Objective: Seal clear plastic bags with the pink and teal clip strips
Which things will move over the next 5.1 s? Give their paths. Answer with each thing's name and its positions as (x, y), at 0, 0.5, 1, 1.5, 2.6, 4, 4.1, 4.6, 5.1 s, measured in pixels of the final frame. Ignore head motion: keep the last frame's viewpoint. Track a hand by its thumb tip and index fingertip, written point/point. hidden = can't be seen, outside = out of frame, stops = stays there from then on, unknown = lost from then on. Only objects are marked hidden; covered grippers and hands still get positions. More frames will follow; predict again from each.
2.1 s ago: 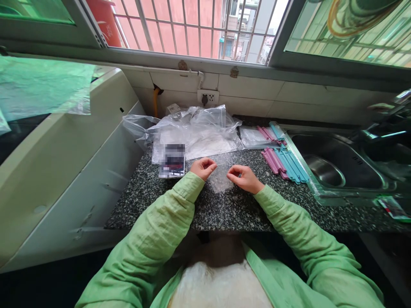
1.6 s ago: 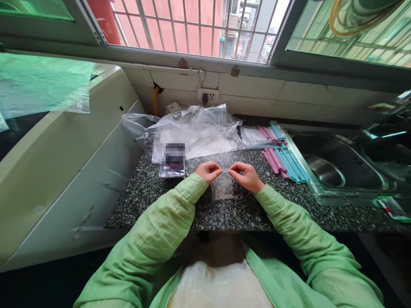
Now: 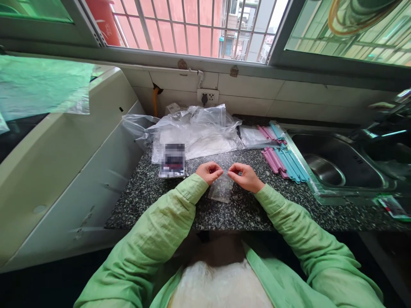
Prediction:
small clear plastic bag: (221, 187) (226, 177) (226, 177) (224, 172) (222, 170) (221, 178) (220, 177) (218, 179) (218, 182)
pink clip strip: hidden hidden hidden hidden (274, 156) (224, 164) (223, 165) (222, 168) (221, 169)
left hand: (225, 171)/(221, 173) (226, 172)/(222, 176) (227, 174)/(225, 175) (222, 168)/(221, 171) (220, 166)/(222, 166) (222, 169)/(222, 169) (222, 169)/(223, 168) (217, 159)/(217, 172) (216, 157)/(218, 174)
right hand: (228, 173)/(230, 176) (233, 166)/(235, 169) (233, 166)/(235, 168) (252, 155)/(253, 157) (270, 157)/(273, 159) (231, 170)/(231, 170) (229, 171)/(230, 170) (228, 173)/(228, 171) (228, 175)/(229, 174)

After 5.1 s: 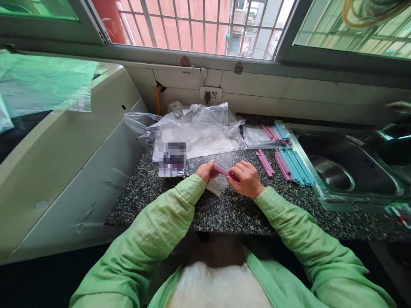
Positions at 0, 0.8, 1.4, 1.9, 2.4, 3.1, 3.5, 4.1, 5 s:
right hand: (228, 176)/(230, 174) (228, 177)/(233, 179) (228, 177)/(233, 179) (228, 177)/(233, 179) (228, 176)/(233, 178) (232, 172)/(234, 171) (233, 171)/(234, 170) (235, 170)/(237, 169) (239, 168)/(240, 169)

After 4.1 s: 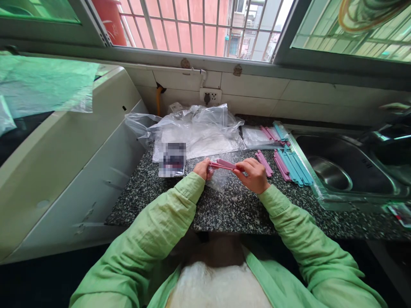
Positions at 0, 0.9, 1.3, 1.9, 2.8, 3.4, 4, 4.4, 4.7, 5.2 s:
pink clip strip: (223, 165) (225, 165) (229, 165) (236, 165) (240, 164) (239, 165) (236, 165) (236, 164) (244, 159) (235, 164)
right hand: (234, 170)/(236, 169) (238, 168)/(240, 169) (239, 167)/(243, 169) (240, 167)/(242, 166) (243, 164)/(243, 163) (237, 167)/(240, 165) (236, 169)/(236, 168) (237, 167)/(237, 167) (242, 161)/(243, 160) (235, 166)/(236, 165)

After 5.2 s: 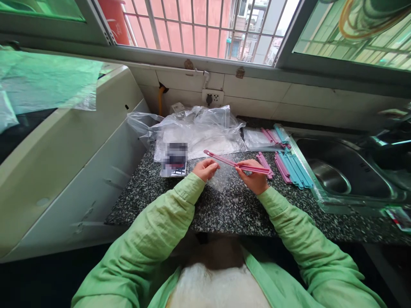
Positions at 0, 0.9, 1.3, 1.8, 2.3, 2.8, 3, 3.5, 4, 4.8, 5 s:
pink clip strip: (237, 165) (234, 167) (234, 168) (232, 167) (230, 166) (225, 165) (224, 165) (222, 164) stops
right hand: (237, 168)/(237, 167) (235, 170)/(235, 169) (234, 171)/(235, 170) (236, 171)/(235, 169) (236, 170)/(236, 167) (236, 170)/(236, 167) (237, 170)/(235, 166) (236, 171)/(233, 166) (233, 172)/(229, 165) unknown

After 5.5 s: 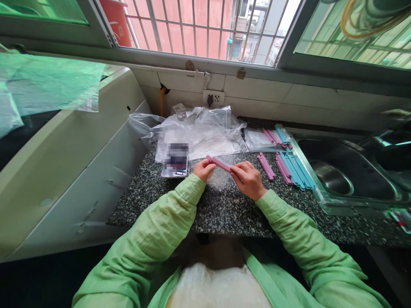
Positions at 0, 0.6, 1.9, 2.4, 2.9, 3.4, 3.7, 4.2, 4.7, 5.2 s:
small clear plastic bag: (220, 177) (220, 176) (218, 183) (220, 184) (220, 184) (224, 182) (228, 179) (229, 179) (230, 179) (234, 175)
pink clip strip: (220, 163) (220, 165) (222, 171) (224, 172) (224, 170) (226, 170) (230, 166) (231, 165) (232, 165) (236, 161)
left hand: (217, 164)/(217, 165) (218, 160)/(214, 165) (223, 167)/(218, 170) (225, 170)/(222, 172) (226, 170)/(223, 172) (226, 169)/(224, 173) (227, 173)/(226, 176) (229, 173)/(227, 177) (228, 173)/(225, 179) (229, 173)/(225, 180)
right hand: (232, 174)/(228, 167) (231, 176)/(227, 168) (227, 179)/(229, 180) (228, 178)/(230, 179) (229, 177)/(230, 178) (231, 174)/(232, 175) (234, 171)/(235, 173) (235, 170)/(237, 172) (235, 169)/(237, 172) (239, 166)/(241, 168)

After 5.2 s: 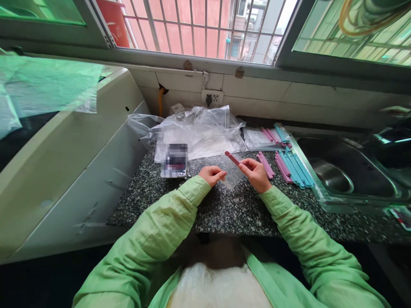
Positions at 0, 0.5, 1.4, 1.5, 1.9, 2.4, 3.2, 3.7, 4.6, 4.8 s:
small clear plastic bag: (233, 175) (233, 174) (233, 176) (231, 177) (230, 177) (227, 182) (227, 189) (225, 177) (222, 173) (222, 173)
pink clip strip: (235, 160) (235, 160) (235, 161) (232, 163) (232, 163) (228, 169) (228, 174) (227, 165) (223, 160) (223, 160)
left hand: (228, 173)/(224, 180) (228, 172)/(222, 181) (229, 175)/(224, 183) (229, 175)/(225, 183) (229, 175)/(225, 184) (227, 174)/(226, 178) (228, 173)/(226, 176) (222, 165)/(220, 168) (219, 160)/(215, 164) (218, 159)/(215, 164)
right hand: (238, 165)/(240, 167) (238, 164)/(239, 166) (238, 166)/(239, 167) (236, 168)/(237, 169) (236, 167)/(237, 170) (232, 172)/(233, 174) (230, 177)/(231, 176) (232, 171)/(233, 174) stops

